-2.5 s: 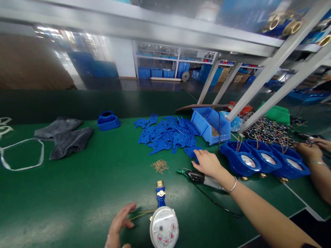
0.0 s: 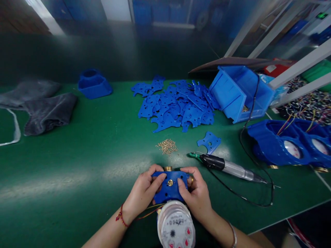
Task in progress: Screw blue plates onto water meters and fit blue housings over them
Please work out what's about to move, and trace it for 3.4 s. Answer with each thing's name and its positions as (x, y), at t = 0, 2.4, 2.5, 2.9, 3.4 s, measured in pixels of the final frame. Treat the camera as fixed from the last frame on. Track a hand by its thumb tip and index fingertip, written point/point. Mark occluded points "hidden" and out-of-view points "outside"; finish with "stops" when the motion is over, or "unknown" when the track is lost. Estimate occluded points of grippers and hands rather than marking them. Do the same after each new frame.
silver and black electric screwdriver: (230, 168) hidden hidden (299, 186) (262, 180)
left hand: (165, 174)/(163, 178) (152, 169)/(158, 169) (153, 170)/(158, 171) stops

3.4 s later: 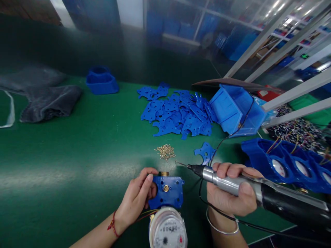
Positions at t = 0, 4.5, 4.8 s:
left hand: (152, 174)/(157, 176) (162, 178)/(154, 187) (162, 178)/(154, 188)

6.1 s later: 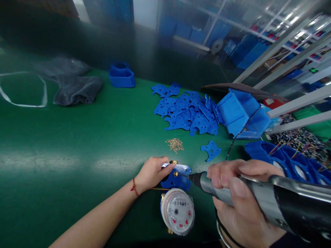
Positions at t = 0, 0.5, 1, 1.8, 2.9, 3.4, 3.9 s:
silver and black electric screwdriver: (269, 199) (267, 199) (259, 198) (259, 169) (272, 180) (267, 183) (275, 186)
left hand: (173, 165)/(164, 172) (173, 165)/(165, 172) (174, 165)/(165, 172) (173, 165)/(165, 173) (170, 163)/(170, 152) (174, 168)/(174, 163) (172, 169)/(173, 162)
right hand: (231, 176)/(246, 173) (227, 178)/(241, 176) (220, 175)/(236, 172) (238, 157)/(247, 153) (311, 184)/(301, 168) (306, 189)/(291, 171) (311, 193)/(294, 172)

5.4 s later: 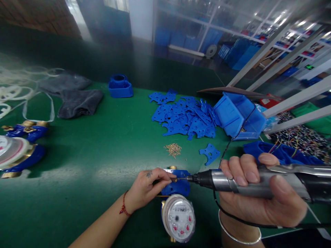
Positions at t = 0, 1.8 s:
silver and black electric screwdriver: (269, 182) (216, 200)
right hand: (281, 181)/(267, 162) (191, 184)/(199, 166)

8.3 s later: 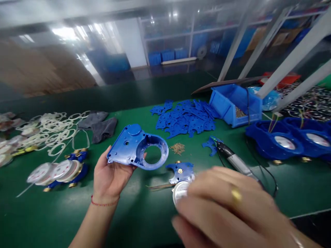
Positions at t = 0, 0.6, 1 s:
blue plastic meter housing: (137, 148) (140, 155) (100, 174)
left hand: (114, 146)/(123, 135) (128, 166)/(144, 156) (82, 189)/(106, 166)

